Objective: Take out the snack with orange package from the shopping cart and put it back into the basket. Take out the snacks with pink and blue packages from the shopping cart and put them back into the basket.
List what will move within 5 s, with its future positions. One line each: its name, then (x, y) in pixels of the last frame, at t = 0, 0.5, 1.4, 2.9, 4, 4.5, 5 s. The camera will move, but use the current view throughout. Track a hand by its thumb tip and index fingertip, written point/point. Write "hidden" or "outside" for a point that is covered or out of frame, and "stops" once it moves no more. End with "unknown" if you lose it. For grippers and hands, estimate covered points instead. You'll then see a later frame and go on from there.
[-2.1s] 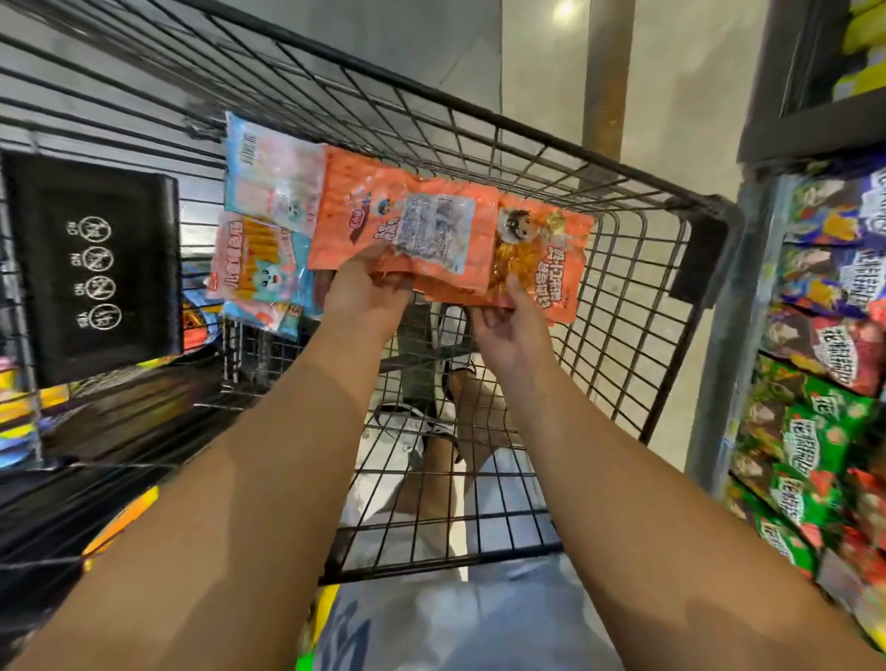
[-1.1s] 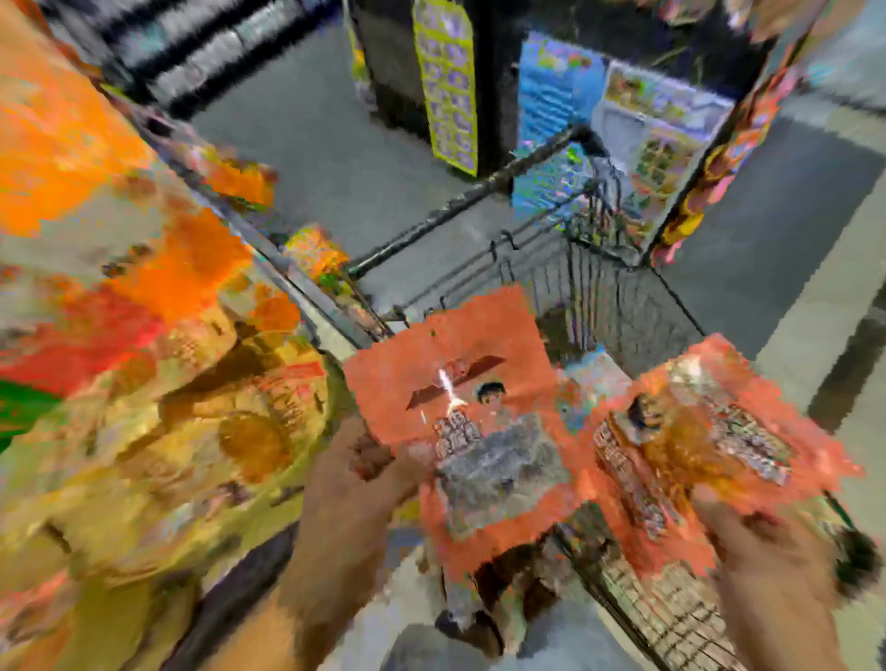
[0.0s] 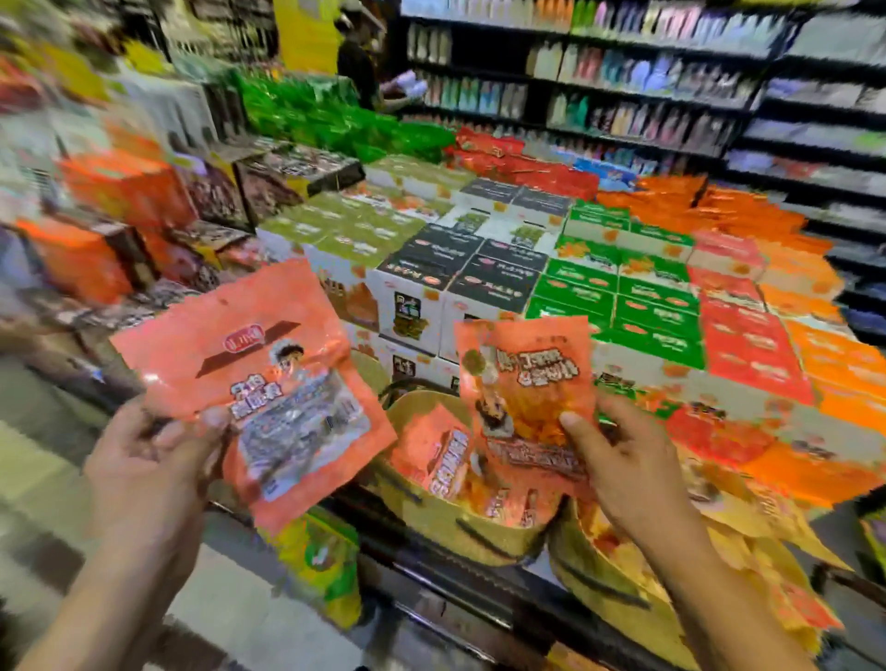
orange snack pouch with grey window: (259, 392) (277, 303) (463, 469) hidden hidden hidden hidden
orange snack pouch with cartoon chef: (529, 401) (437, 464) hidden hidden hidden hidden hidden
left hand: (217, 414)/(197, 411) (235, 300)/(224, 290) (482, 441)/(486, 437) outside outside outside outside
right hand: (563, 415)/(553, 407) (474, 448)/(459, 453) (516, 521)/(511, 507) outside outside outside outside

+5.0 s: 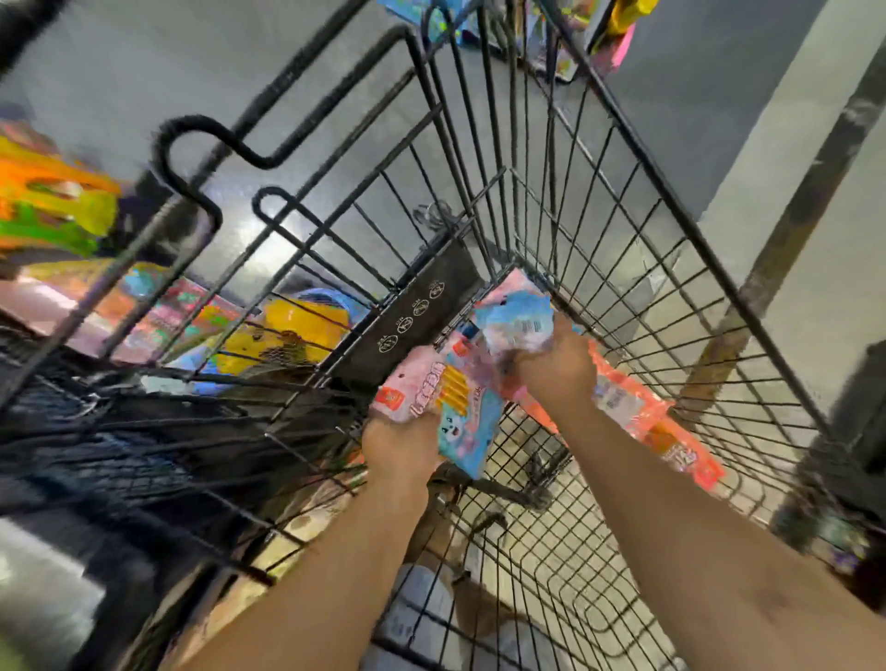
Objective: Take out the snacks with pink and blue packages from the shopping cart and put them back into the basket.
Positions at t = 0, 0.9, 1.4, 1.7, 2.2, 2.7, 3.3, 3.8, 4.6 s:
pink and blue sausage snack pack: (440, 405) hidden hidden hidden hidden outside hidden hidden hidden
pair of pink and blue snack packs: (509, 332) hidden hidden hidden hidden hidden outside outside hidden

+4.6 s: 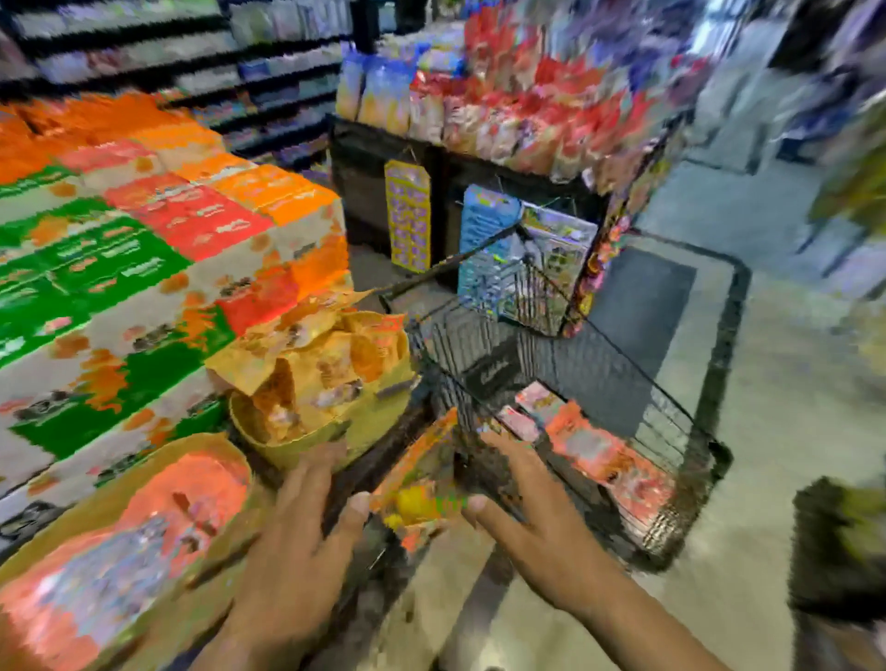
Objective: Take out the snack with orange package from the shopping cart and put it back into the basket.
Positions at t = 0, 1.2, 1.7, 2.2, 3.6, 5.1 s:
orange snack pouch with grey window: (584, 441) (584, 441) (587, 440) (586, 395) hidden (85, 528)
orange snack pouch with cartoon chef: (641, 484) (641, 484) (635, 480) (629, 458) hidden (173, 475)
left hand: (360, 491)/(354, 437) (569, 407)/(555, 415) (565, 430)/(570, 427) (573, 392)/(584, 393) unknown
right hand: (473, 495)/(480, 434) (626, 463)/(627, 477) (619, 470)/(611, 481) (625, 459)/(623, 461) unknown

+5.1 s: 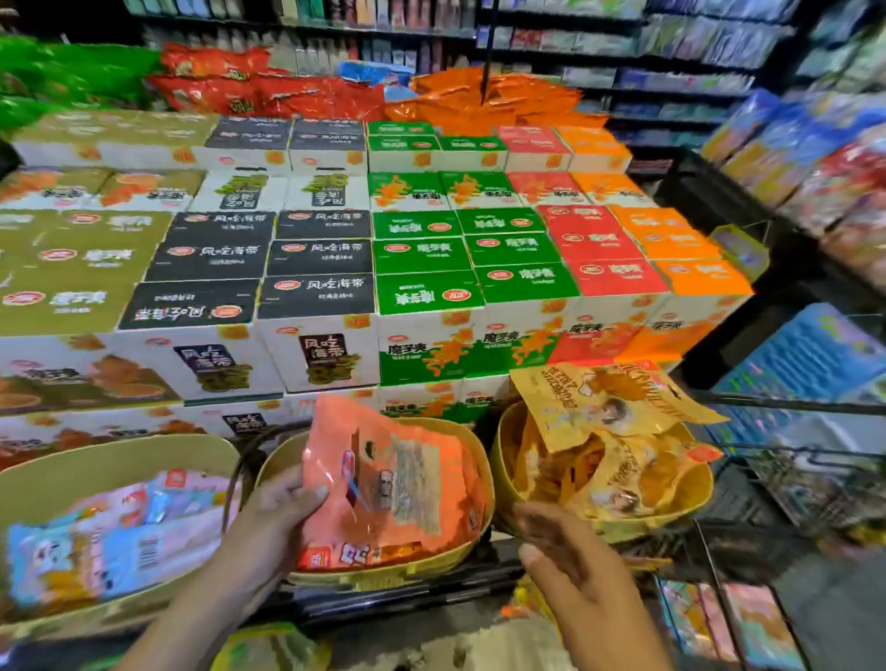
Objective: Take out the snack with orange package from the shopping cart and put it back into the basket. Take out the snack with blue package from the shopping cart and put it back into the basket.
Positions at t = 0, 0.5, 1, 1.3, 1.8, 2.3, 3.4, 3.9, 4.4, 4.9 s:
orange snack pouch with grey window: (388, 484) (376, 500) stops
pink and blue sausage snack pack: (692, 618) (692, 618) (692, 618) (692, 618) (692, 618) (697, 614) (740, 616) (867, 563) (687, 532) (154, 643)
pink and blue sausage snack pack: (761, 625) (761, 625) (761, 625) (761, 625) (761, 625) (764, 625) outside outside outside (492, 563)
right hand: (520, 549)/(517, 511) (685, 578)/(693, 520) outside outside outside (779, 645)/(782, 650) outside outside outside (510, 606)/(512, 530)

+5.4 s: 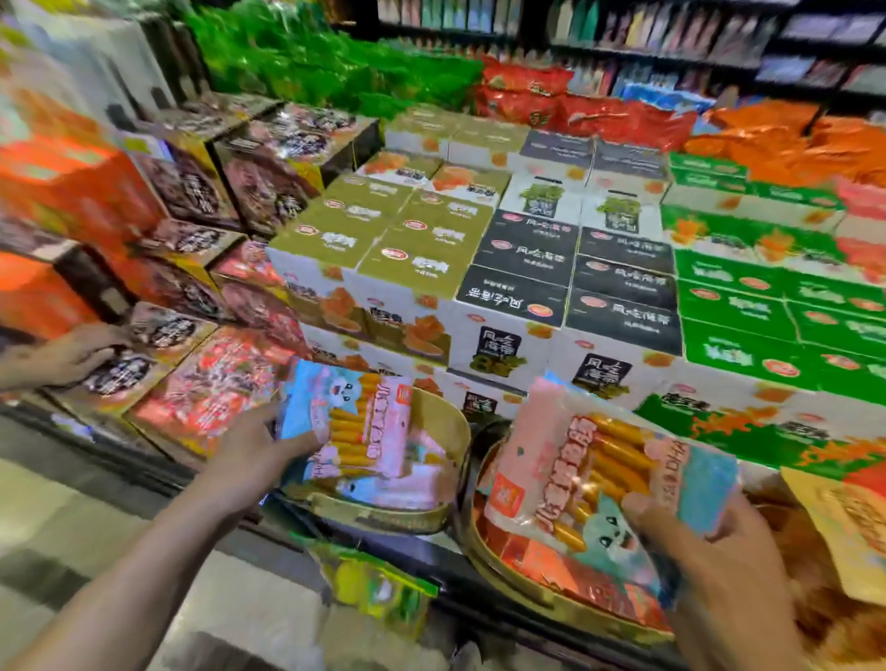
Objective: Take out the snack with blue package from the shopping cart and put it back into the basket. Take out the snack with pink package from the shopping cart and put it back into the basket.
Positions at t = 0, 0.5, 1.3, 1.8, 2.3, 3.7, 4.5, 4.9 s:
pink and blue sausage snack pack: (346, 423) (386, 446) (401, 446) hidden hidden hidden hidden hidden
pink and blue sausage snack pack: (606, 491) (515, 489) (339, 442) (399, 457) stops
left hand: (328, 435)/(320, 441) (375, 440)/(365, 447) (205, 382)/(240, 362) unknown
right hand: (652, 511)/(652, 456) (490, 498)/(528, 458) (316, 428)/(350, 415) (413, 504)/(464, 455) outside outside outside outside

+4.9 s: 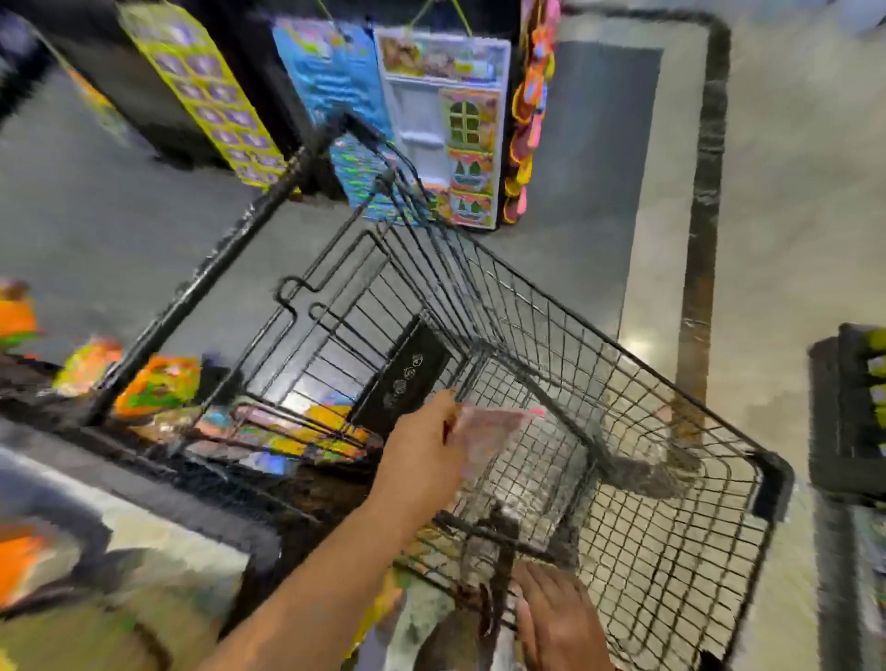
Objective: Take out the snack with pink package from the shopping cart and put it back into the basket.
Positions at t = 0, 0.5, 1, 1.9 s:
pale pink snack pack: (487, 436) outside hidden hidden
left hand: (456, 429)/(447, 436) outside unknown
right hand: (515, 592)/(507, 581) outside/(494, 623) unknown

